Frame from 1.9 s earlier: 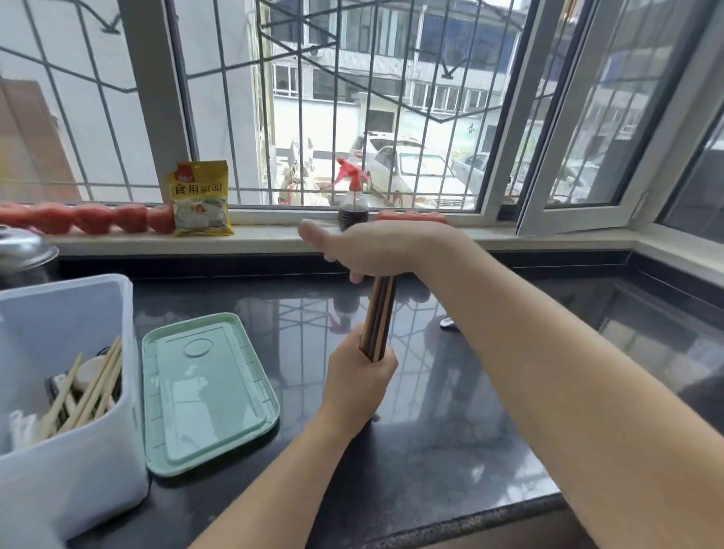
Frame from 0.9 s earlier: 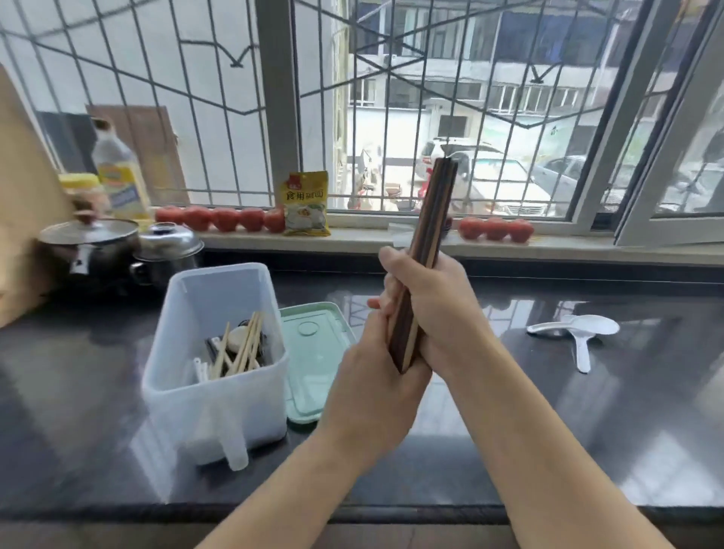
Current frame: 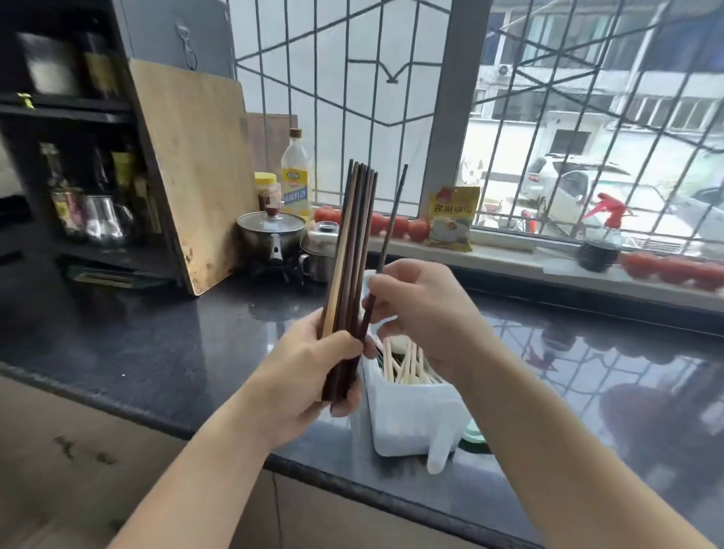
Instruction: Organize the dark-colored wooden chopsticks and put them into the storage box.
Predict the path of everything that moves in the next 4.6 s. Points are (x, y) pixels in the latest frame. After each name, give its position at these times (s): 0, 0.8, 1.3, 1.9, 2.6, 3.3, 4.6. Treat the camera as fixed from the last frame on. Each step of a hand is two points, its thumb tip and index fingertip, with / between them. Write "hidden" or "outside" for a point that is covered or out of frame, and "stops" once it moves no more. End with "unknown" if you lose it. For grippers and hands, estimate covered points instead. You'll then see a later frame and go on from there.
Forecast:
bundle of dark wooden chopsticks: (347, 283) (347, 254) (363, 259) (384, 259) (352, 261) (379, 254) (396, 242)
translucent plastic storage box: (412, 385) (412, 385) (412, 385) (412, 385) (416, 368) (437, 369) (493, 387)
dark wooden chopstick: (384, 251) (407, 348) hidden hidden hidden hidden hidden
left hand: (358, 347)/(365, 332) (372, 291)/(369, 287) (383, 295)/(378, 286) (396, 302)/(396, 291) (381, 299)/(376, 295) (399, 299)/(396, 294) (428, 271)/(427, 273)
right hand: (373, 281)/(366, 291) (413, 349)/(410, 359) (394, 349)/(409, 357) (456, 257)/(440, 273) (442, 297)/(447, 294) (443, 306)/(451, 303) (492, 322)/(503, 339)

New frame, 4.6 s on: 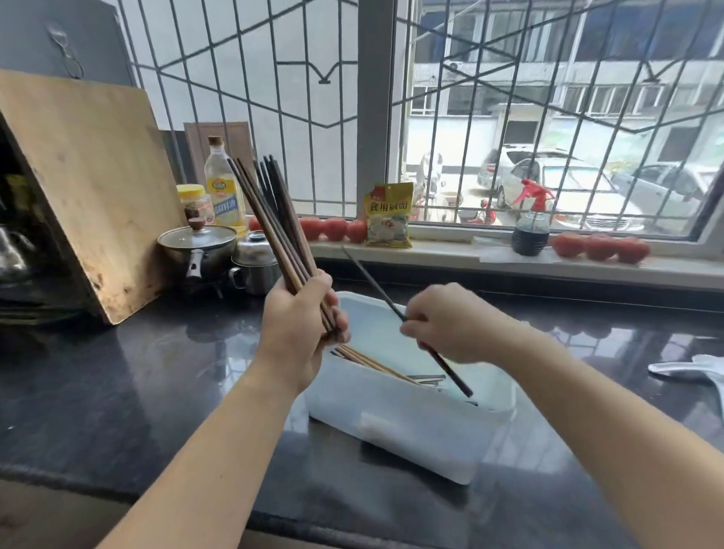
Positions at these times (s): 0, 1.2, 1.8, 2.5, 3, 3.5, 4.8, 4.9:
bundle of dark wooden chopsticks: (291, 249) (371, 247) (315, 249) (366, 243) (302, 239) (319, 249) (319, 251) (326, 250)
brown wooden chopstick: hidden (400, 241) (415, 359) hidden hidden hidden hidden hidden
brown wooden chopstick: hidden hidden hidden (401, 243) (425, 243) hidden hidden hidden
left hand: (329, 277)/(329, 279) (374, 302)/(376, 299) (342, 281)/(343, 278) (377, 302)/(382, 286) (340, 282)/(336, 282) (343, 272)/(337, 284) (343, 286)/(343, 283) (347, 288)/(348, 283)
right hand: (404, 322)/(417, 338) (373, 283)/(371, 288) (425, 351)/(428, 360) (380, 282)/(368, 285) (422, 269)/(418, 278) (428, 372)/(430, 372) (414, 374)/(421, 375) (403, 350)/(412, 359)

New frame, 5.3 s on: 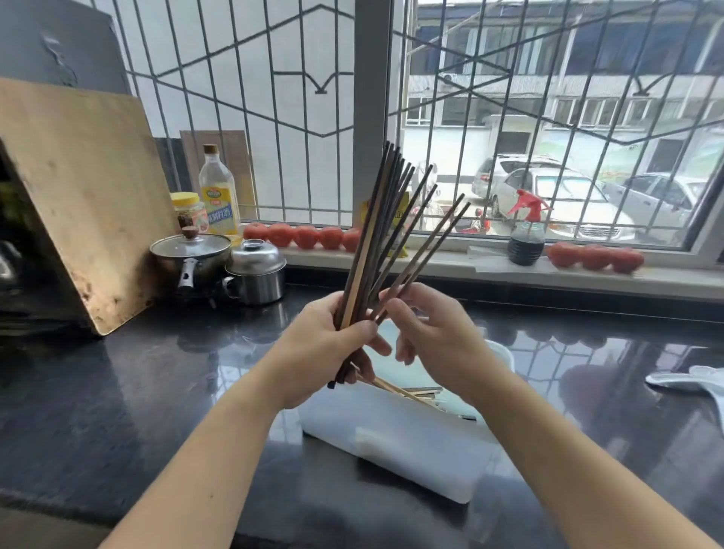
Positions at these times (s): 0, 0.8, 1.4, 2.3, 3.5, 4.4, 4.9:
bundle of dark wooden chopsticks: (366, 263) (306, 265) (369, 265) (298, 273) (299, 268) (343, 276) (309, 268)
dark wooden chopstick: (413, 277) (401, 381) hidden hidden hidden hidden hidden
brown wooden chopstick: hidden (320, 256) (407, 271) (397, 388) hidden hidden hidden
dark wooden chopstick: hidden hidden hidden hidden hidden (386, 284) (522, 265)
left hand: (374, 320)/(378, 309) (332, 299)/(328, 293) (379, 325)/(369, 319) (321, 281)/(321, 293) (327, 289)/(326, 301) (362, 313)/(366, 311) (337, 289)/(340, 296)
right hand: (392, 300)/(382, 304) (408, 381)/(414, 381) (387, 302)/(376, 302) (408, 386)/(406, 393) (444, 279)/(438, 293) (402, 297)/(395, 297) (516, 259)/(498, 264)

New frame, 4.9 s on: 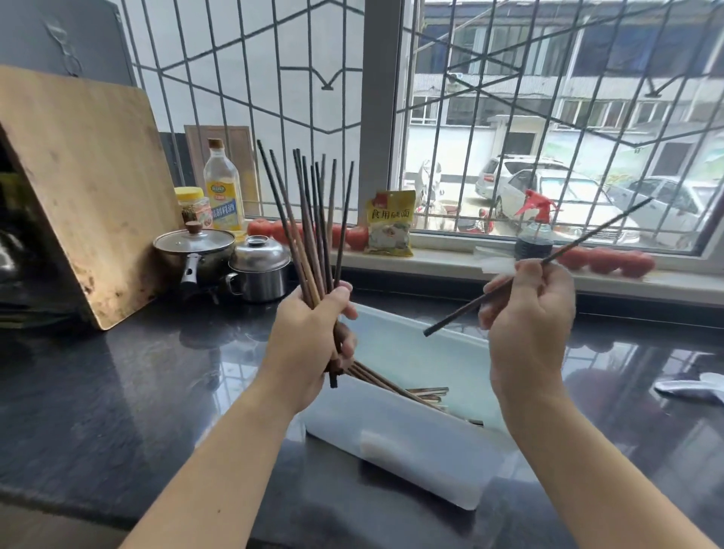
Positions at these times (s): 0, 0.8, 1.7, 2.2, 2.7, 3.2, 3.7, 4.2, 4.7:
bundle of dark wooden chopsticks: (317, 266) (313, 271) (317, 269) (316, 272) (353, 274) (322, 272) (327, 274) (349, 273) (322, 269)
dark wooden chopstick: (537, 267) (403, 376) hidden hidden hidden hidden hidden hidden hidden
dark wooden chopstick: hidden (340, 260) (522, 255) (401, 386) hidden hidden hidden hidden hidden
dark wooden chopstick: hidden hidden hidden hidden hidden hidden hidden (467, 273) (403, 365)
left hand: (344, 288)/(347, 296) (339, 291)/(337, 289) (347, 290)/(344, 297) (342, 288)/(344, 293) (374, 312)/(374, 316) (344, 292)/(344, 300) (346, 293)/(352, 299) (368, 302)/(368, 311) (342, 285)/(338, 299)
right hand: (531, 261)/(512, 266) (392, 374)/(409, 391) (509, 260)/(488, 270) (417, 388)/(416, 407) (408, 295)/(397, 298) (427, 397)/(425, 394) (406, 327)/(410, 336) (466, 272)/(452, 281) (396, 360)/(400, 374)

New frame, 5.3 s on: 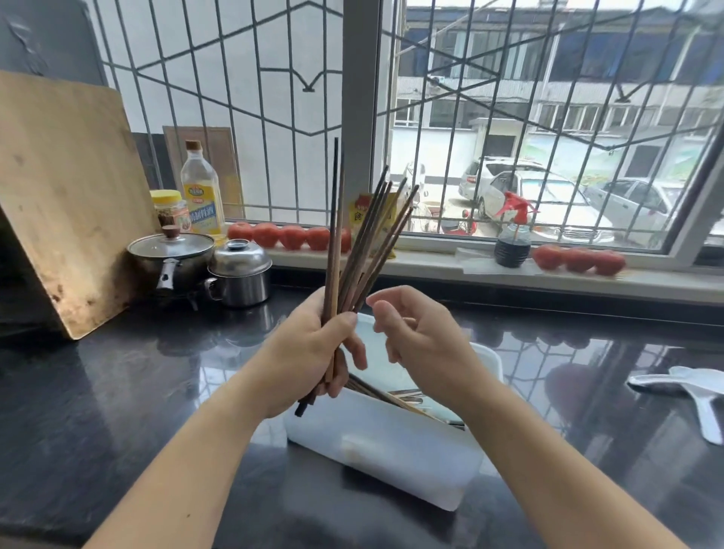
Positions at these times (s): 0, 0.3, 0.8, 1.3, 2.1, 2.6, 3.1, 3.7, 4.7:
bundle of dark wooden chopsticks: (345, 283) (370, 286) (259, 237) (227, 239) (362, 245) (330, 250) (273, 255) (365, 262) (289, 258)
dark wooden chopstick: hidden (400, 292) (492, 255) (425, 317) hidden hidden hidden hidden hidden
brown wooden chopstick: hidden hidden hidden hidden hidden (435, 261) (382, 379) hidden hidden
left hand: (352, 308)/(361, 306) (374, 321)/(386, 321) (313, 245)/(311, 248) (262, 261)/(269, 277) (360, 294)/(364, 297) (338, 280)/(341, 291) (291, 283)/(298, 288) (363, 308)/(369, 308) (307, 283)/(311, 291)
right hand: (374, 304)/(366, 307) (379, 308)/(371, 319) (484, 252)/(464, 258) (401, 299)/(392, 311) (379, 303)/(367, 298) (421, 269)/(407, 285) (392, 378)/(409, 398) (388, 290)/(376, 291) (409, 385)/(413, 389)

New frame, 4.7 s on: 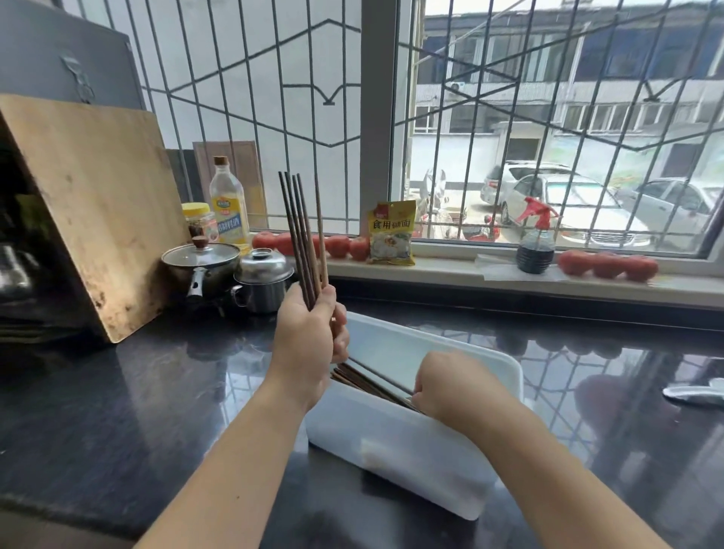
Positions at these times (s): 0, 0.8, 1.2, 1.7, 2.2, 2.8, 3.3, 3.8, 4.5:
bundle of dark wooden chopsticks: (310, 266) (398, 279) (320, 251) (313, 260) (397, 278) (320, 257) (313, 258) (401, 291) (330, 269)
brown wooden chopstick: (324, 260) (452, 286) (435, 274) (400, 399) hidden hidden hidden hidden hidden
brown wooden chopstick: hidden hidden hidden hidden (426, 273) (469, 274) (404, 401) hidden hidden
dark wooden chopstick: hidden hidden hidden hidden hidden hidden hidden (425, 280) (424, 314)
left hand: (327, 290)/(330, 297) (392, 326)/(395, 328) (334, 283)/(347, 291) (328, 296)/(341, 292) (391, 320)/(403, 327) (334, 289)/(351, 297) (325, 291)/(346, 296) (386, 314)/(389, 334) (332, 299)/(350, 306)
right hand: (428, 391)/(431, 396) (412, 312)/(405, 319) (433, 297)/(424, 307) (404, 396)/(410, 404) (399, 312)/(397, 303) (459, 287)/(447, 293) (414, 396)/(413, 403) (408, 304)/(400, 309) (422, 315)/(416, 327)

